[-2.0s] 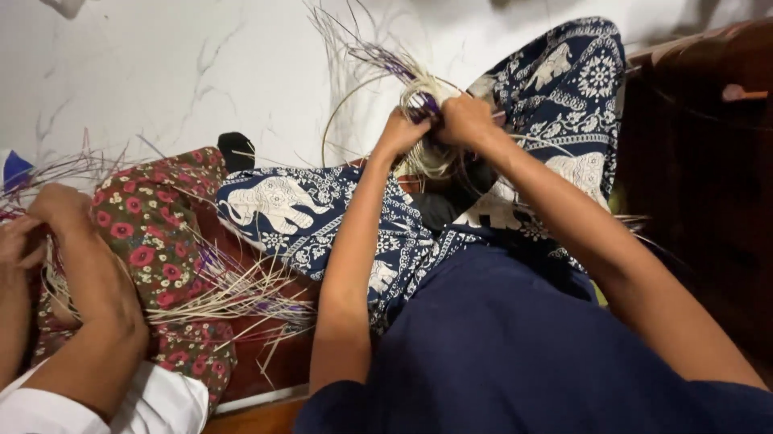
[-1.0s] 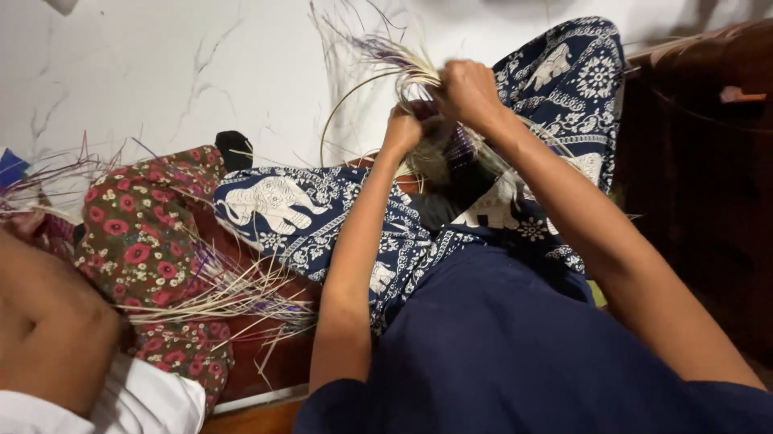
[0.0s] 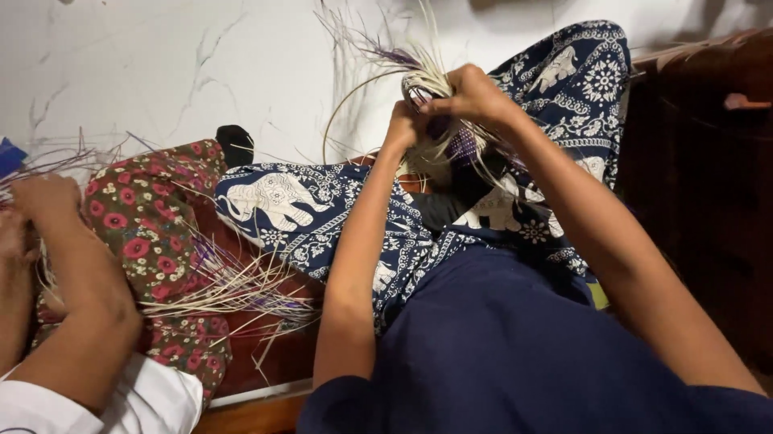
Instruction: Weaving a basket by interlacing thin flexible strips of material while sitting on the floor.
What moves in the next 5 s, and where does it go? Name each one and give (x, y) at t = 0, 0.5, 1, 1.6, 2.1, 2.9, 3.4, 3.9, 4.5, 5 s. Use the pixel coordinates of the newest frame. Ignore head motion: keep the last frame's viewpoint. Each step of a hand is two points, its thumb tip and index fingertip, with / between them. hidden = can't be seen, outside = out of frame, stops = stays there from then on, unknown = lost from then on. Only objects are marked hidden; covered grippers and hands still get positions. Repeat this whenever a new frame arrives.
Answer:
left hand: (433, 108)/(434, 111) (434, 112)/(438, 106) (445, 113)/(435, 113) (440, 118)/(437, 122) (441, 104)/(440, 109) (434, 105)/(441, 101) (450, 110)/(437, 108) (452, 108)/(445, 113) (454, 111)/(447, 114) (445, 106)/(445, 100)
right hand: (429, 112)/(441, 108) (444, 87)/(456, 86) (463, 79)/(456, 82) (453, 104)/(460, 96) (440, 89)/(424, 45) (427, 102)/(441, 102) (440, 102)/(448, 97) (453, 117)/(469, 114) (456, 117)/(476, 112) (435, 93)/(463, 84)

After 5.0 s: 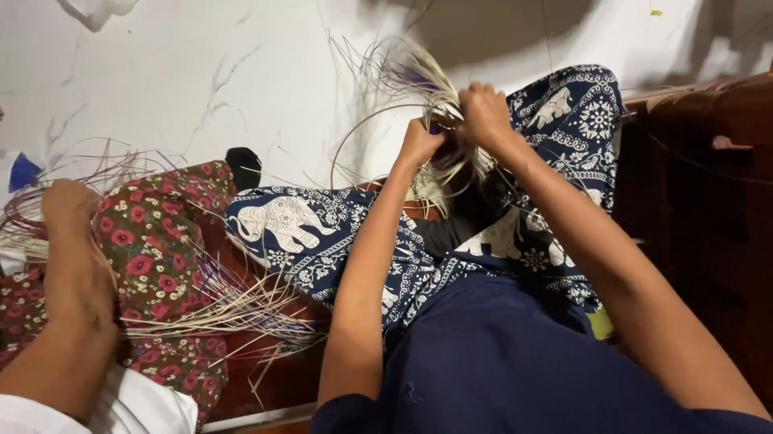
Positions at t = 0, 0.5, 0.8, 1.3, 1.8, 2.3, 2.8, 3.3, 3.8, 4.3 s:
right hand: (437, 122)/(464, 115) (442, 138)/(451, 130) (455, 137)/(467, 132) (453, 126)/(460, 123) (437, 125)/(452, 116) (452, 139)/(470, 140) (446, 128)/(455, 130) (462, 130)/(467, 134) (462, 141)/(474, 147) (456, 113)/(461, 113)

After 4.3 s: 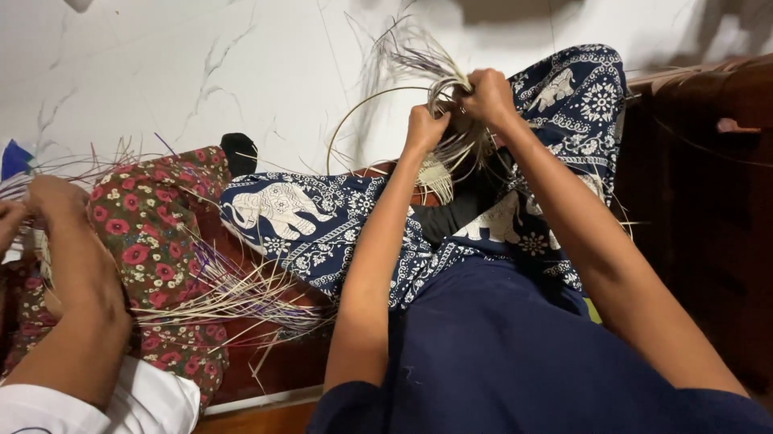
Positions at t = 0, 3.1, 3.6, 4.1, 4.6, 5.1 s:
purple and cream partly woven basket: (454, 142) (457, 145) (441, 143) (451, 151) (451, 158) (447, 166)
left hand: (450, 116)/(437, 125) outside/(357, 5) (548, 105)/(552, 106) (578, 279)/(573, 259) (468, 111)/(463, 116) (437, 104)/(438, 105)
right hand: (457, 100)/(462, 99) (505, 174)/(506, 155) (488, 195)/(507, 151) (471, 133)/(473, 126) (473, 110)/(466, 114) (454, 117)/(458, 125)

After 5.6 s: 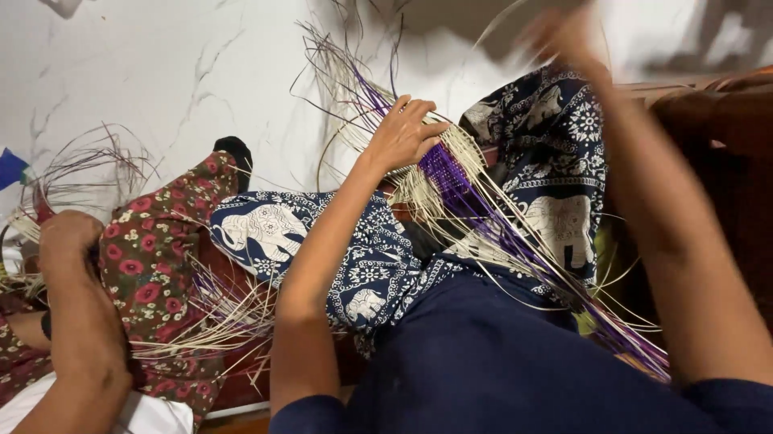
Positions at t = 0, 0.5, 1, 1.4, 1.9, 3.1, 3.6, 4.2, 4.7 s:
purple and cream partly woven basket: (442, 171) (440, 171) (443, 170) (436, 166) (438, 167) (438, 169) (437, 170) (436, 158) (435, 155)
left hand: (440, 140)/(452, 123) (444, 109)/(443, 107) (445, 128)/(424, 112) (442, 111)/(442, 114) (420, 104)/(420, 107) (442, 136)/(439, 131) (382, 188)/(391, 193) (354, 178)/(358, 176) (376, 183)/(379, 186)
right hand: (538, 31)/(528, 40) (455, 114)/(459, 118) (457, 136)/(458, 136) (456, 84)/(452, 97) (436, 109)/(460, 120) (457, 38)/(462, 33) (445, 116)/(443, 119) (384, 170)/(381, 167) (388, 171)/(384, 173)

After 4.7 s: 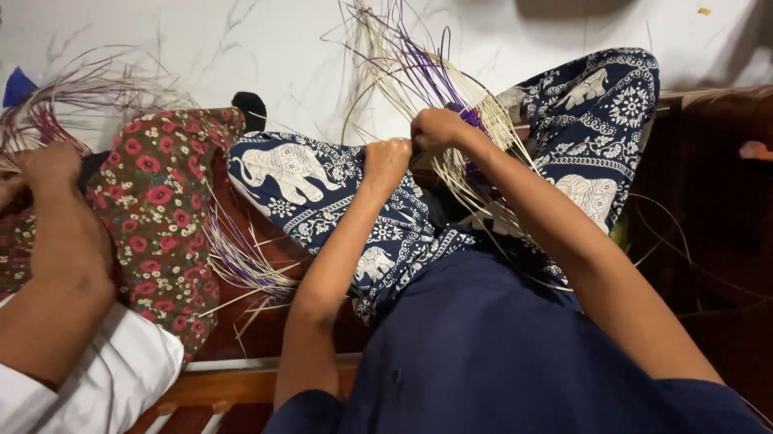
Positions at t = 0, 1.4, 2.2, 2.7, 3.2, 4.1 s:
left hand: (401, 150)/(403, 154) (411, 181)/(403, 183) (283, 226)/(277, 217) (324, 284)/(311, 285) (431, 96)/(438, 111) (421, 143)/(412, 138)
right hand: (414, 141)/(409, 142) (419, 171)/(419, 166) (416, 167)/(410, 165) (419, 162)/(414, 155) (459, 131)/(475, 141) (484, 90)/(481, 90)

